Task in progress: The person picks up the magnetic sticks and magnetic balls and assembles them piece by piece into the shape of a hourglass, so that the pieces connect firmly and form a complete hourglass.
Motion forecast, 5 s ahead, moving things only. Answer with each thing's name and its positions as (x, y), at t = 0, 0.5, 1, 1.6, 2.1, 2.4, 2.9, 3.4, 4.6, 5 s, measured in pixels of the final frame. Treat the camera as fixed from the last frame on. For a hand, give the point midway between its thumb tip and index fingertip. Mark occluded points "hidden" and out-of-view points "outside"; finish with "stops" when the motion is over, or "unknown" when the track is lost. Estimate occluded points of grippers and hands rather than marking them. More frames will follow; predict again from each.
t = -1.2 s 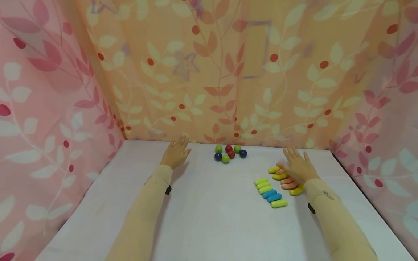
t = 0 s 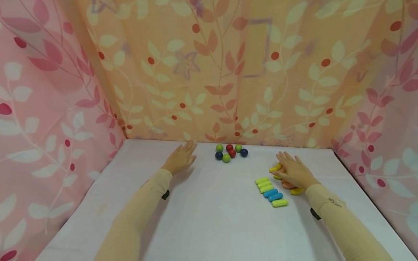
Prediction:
yellow curved magnetic stick: (276, 169) (276, 169) (276, 169) (276, 169) (275, 169) (273, 170) (271, 170) (269, 168) (254, 176) (247, 180)
dark blue magnetic ball: (219, 155) (219, 155) (219, 155) (219, 155) (219, 155) (219, 155) (219, 156) (219, 155) (211, 166) (215, 173)
left hand: (195, 151) (201, 154) (203, 153) (209, 152) (212, 153) (214, 152) (215, 152) (217, 153) (212, 165) (214, 172)
right hand: (275, 165) (273, 167) (273, 167) (274, 169) (273, 169) (272, 170) (270, 170) (268, 170) (253, 177) (246, 182)

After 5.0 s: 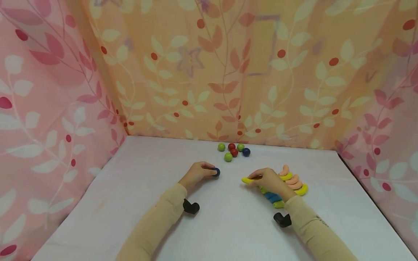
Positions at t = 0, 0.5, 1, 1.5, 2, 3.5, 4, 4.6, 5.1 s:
yellow curved magnetic stick: (250, 181) (239, 185) (235, 186) (233, 184) (232, 182) (221, 180) stops
dark blue magnetic ball: (216, 172) (220, 176) (223, 179) (224, 179) (220, 177) (211, 170) stops
left hand: (215, 171) (220, 175) (223, 178) (222, 177) (220, 177) (212, 173) stops
right hand: (248, 183) (239, 187) (235, 187) (232, 185) (235, 182) (233, 164) (230, 157) (226, 156) (223, 160)

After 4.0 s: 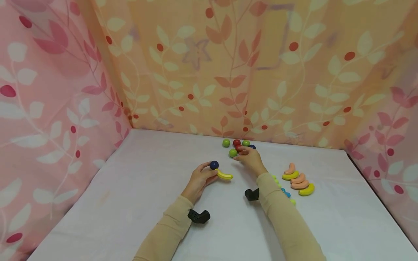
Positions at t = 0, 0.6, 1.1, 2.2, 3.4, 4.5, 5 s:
green magnetic ball: (233, 153) (230, 153) (228, 156) (235, 173) (234, 181) stops
left hand: (214, 168) (214, 168) (213, 168) (212, 167) (218, 176) stops
right hand: (235, 153) (231, 153) (228, 156) (235, 171) (238, 179) (274, 167) (289, 163)

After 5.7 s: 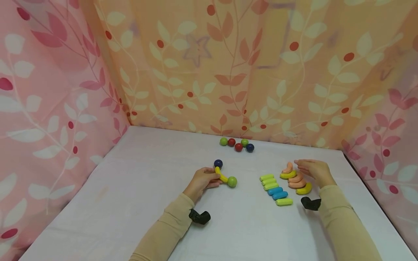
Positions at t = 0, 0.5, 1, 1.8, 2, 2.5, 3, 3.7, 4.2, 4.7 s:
yellow curved magnetic stick: (221, 176) (221, 176) (221, 177) (222, 177) (222, 178) (220, 180) (219, 184) (219, 186) (221, 188) (222, 190)
dark blue magnetic ball: (218, 164) (218, 164) (218, 165) (220, 165) (220, 165) (223, 167) (225, 170) (228, 173) (227, 174) (225, 176)
green magnetic ball: (232, 182) (232, 183) (232, 183) (232, 184) (232, 185) (228, 190) (225, 194) (223, 197) (227, 199) (230, 200)
peach curved magnetic stick: (289, 168) (289, 168) (288, 170) (281, 166) (278, 167) (266, 171) (251, 174) (242, 175) (240, 174) (237, 172)
left hand: (217, 174) (218, 175) (218, 175) (218, 175) (219, 175) (219, 176) (219, 179) stops
right hand: (298, 161) (292, 166) (292, 167) (280, 159) (276, 160) (263, 163) (246, 168) (236, 171) stops

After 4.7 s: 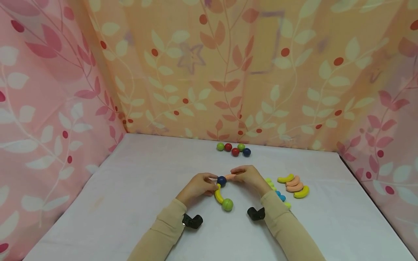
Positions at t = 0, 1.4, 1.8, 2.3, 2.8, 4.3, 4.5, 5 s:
yellow curved magnetic stick: (219, 195) (220, 198) (219, 198) (219, 200) (219, 202) stops
dark blue magnetic ball: (221, 181) (222, 182) (220, 183) (218, 186) (218, 187) (213, 189) stops
peach curved magnetic stick: (233, 177) (234, 179) (232, 178) (230, 179) (229, 179) (222, 178) stops
dark blue magnetic ball: (246, 152) (246, 152) (246, 152) (246, 152) (246, 152) (246, 153) (246, 153) (239, 158)
right hand: (231, 175) (238, 180) (238, 179) (237, 179) (236, 179) (247, 150) (247, 151) (242, 154)

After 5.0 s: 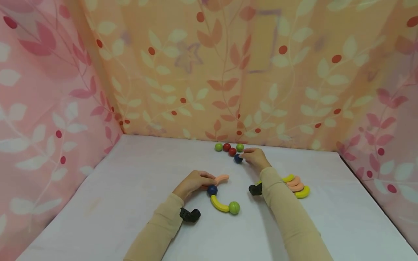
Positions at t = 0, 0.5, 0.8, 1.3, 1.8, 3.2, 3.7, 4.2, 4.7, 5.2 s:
dark blue magnetic ball: (238, 158) (237, 164) (236, 171) (232, 175) (230, 177) (226, 177) stops
yellow curved magnetic stick: (289, 178) (289, 178) (289, 178) (289, 178) (289, 178) (289, 178) (283, 179) (279, 173) (277, 172) (251, 178)
right hand: (241, 154) (236, 161) (237, 167) (234, 173) (234, 189) (284, 167) (292, 173) (282, 170) (276, 171) (250, 177)

